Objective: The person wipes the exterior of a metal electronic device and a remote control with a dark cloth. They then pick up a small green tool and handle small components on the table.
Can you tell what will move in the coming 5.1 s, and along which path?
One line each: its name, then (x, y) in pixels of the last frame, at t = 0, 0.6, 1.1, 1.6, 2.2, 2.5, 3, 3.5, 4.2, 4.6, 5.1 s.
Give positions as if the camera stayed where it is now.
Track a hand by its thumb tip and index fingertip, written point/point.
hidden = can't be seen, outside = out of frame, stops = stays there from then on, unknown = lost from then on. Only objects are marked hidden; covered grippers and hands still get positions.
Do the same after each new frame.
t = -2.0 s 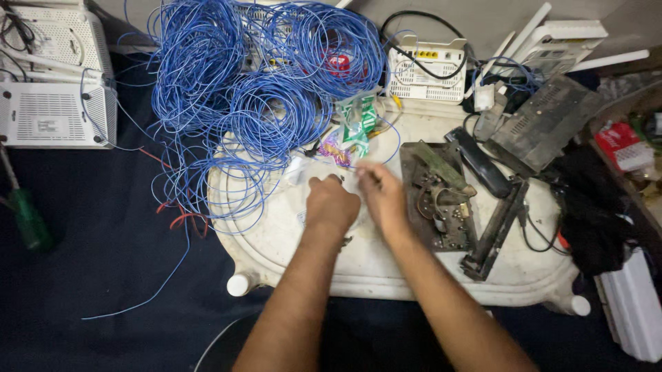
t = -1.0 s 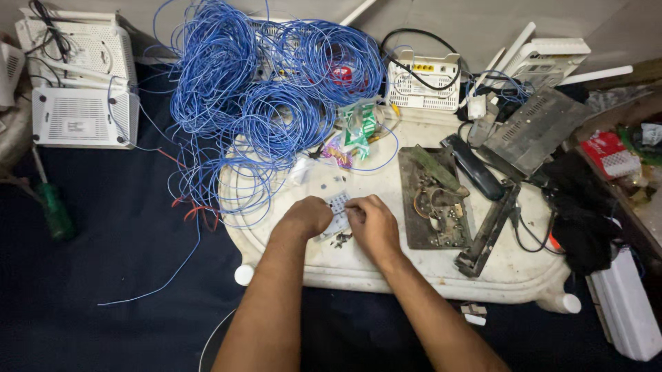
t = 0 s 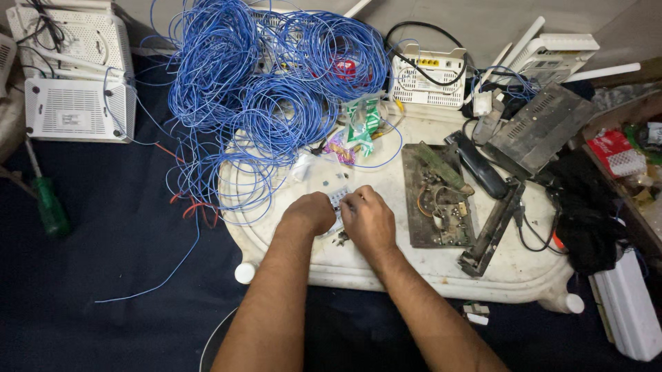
left hand: (323, 213)/(323, 213) (327, 210)/(323, 212) (334, 210)/(332, 208) (315, 204)/(310, 203) (317, 206)/(313, 207) (315, 207)/(312, 206) (309, 206)/(306, 203) (310, 204)/(307, 201) (305, 202)/(299, 196) (301, 201)/(294, 194) (305, 200)/(301, 194)
right hand: (342, 205)/(346, 201) (350, 200)/(350, 198) (346, 201)/(344, 202) (344, 202)/(345, 197) (342, 202)/(342, 196) (338, 204)/(338, 197) (351, 203)/(351, 193) (348, 207)/(350, 196) (343, 214)/(343, 198) (344, 215)/(340, 194) (320, 226)/(321, 206)

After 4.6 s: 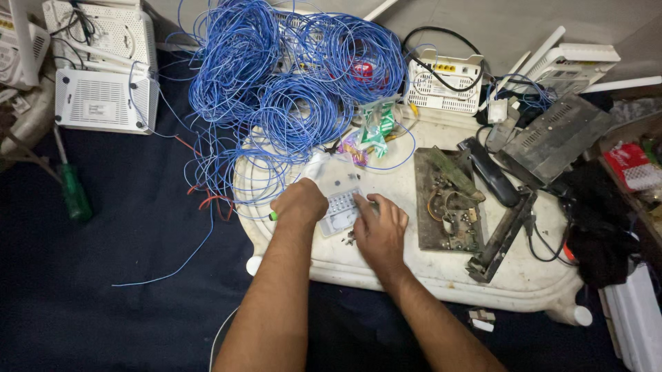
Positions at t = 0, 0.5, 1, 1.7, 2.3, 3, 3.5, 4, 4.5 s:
right hand: (358, 218)/(356, 196) (334, 228)/(336, 208) (344, 219)/(350, 199) (338, 219)/(344, 200) (342, 221)/(344, 205) (338, 210)/(338, 203) (348, 206)/(348, 199) (341, 210)/(342, 201) (336, 214)/(338, 203)

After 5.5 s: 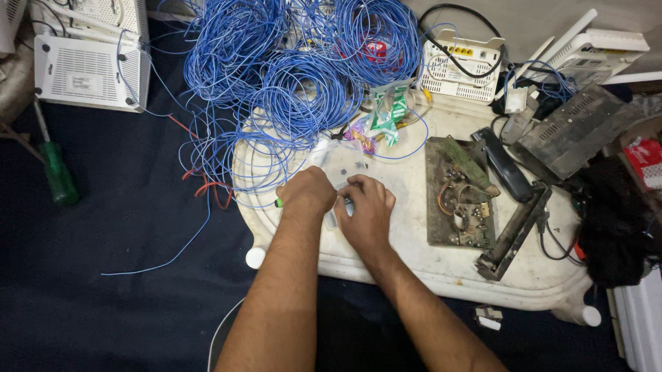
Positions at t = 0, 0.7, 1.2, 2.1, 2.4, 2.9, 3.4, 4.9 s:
small green precision screwdriver: (279, 203) (280, 203) (277, 202) (274, 203) (316, 210) (398, 223) (413, 233) (414, 234)
small metal screwdriver bit: hidden hidden hidden hidden (377, 192) (409, 222) (425, 237) (431, 237)
left hand: (329, 194)/(316, 183) (333, 194)/(317, 183) (325, 191)/(313, 180) (324, 189)/(310, 180) (344, 184)/(337, 185) (394, 222)/(394, 236) (409, 234)/(411, 241) (404, 230)/(419, 228)
right hand: (338, 201)/(341, 195) (341, 199)/(342, 194) (338, 195)/(340, 189) (338, 191)/(341, 191) (384, 190)/(381, 190) (422, 219)/(413, 214) (433, 238)/(433, 233) (438, 239)/(436, 236)

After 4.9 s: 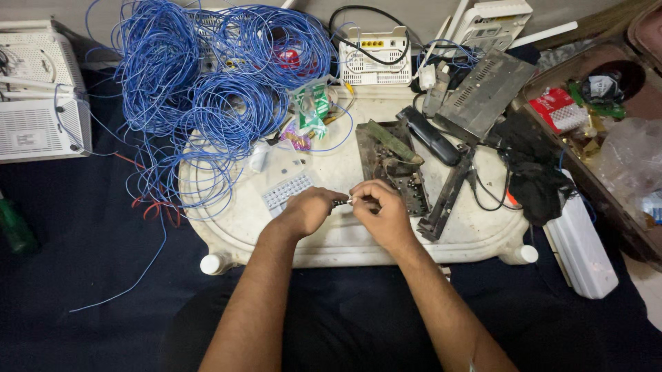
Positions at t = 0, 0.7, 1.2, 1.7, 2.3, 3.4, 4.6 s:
small green precision screwdriver: (338, 203) (348, 197) (377, 209) (394, 208) (399, 208) (447, 200) (413, 192)
long black device front panel: (448, 193) (448, 193) (448, 193) (448, 193) (448, 193) (423, 198) (387, 190)
left hand: (329, 202)/(346, 198) (336, 202)/(350, 194) (378, 210)/(370, 209) (390, 212)/(385, 214) (382, 191)/(378, 188) (413, 235)/(411, 192) (342, 184)/(353, 207)
right hand: (357, 201)/(354, 199) (362, 196)/(357, 195) (390, 204)/(384, 203) (400, 211)/(391, 210) (403, 201)/(396, 200) (427, 202)/(442, 190) (410, 194)/(406, 195)

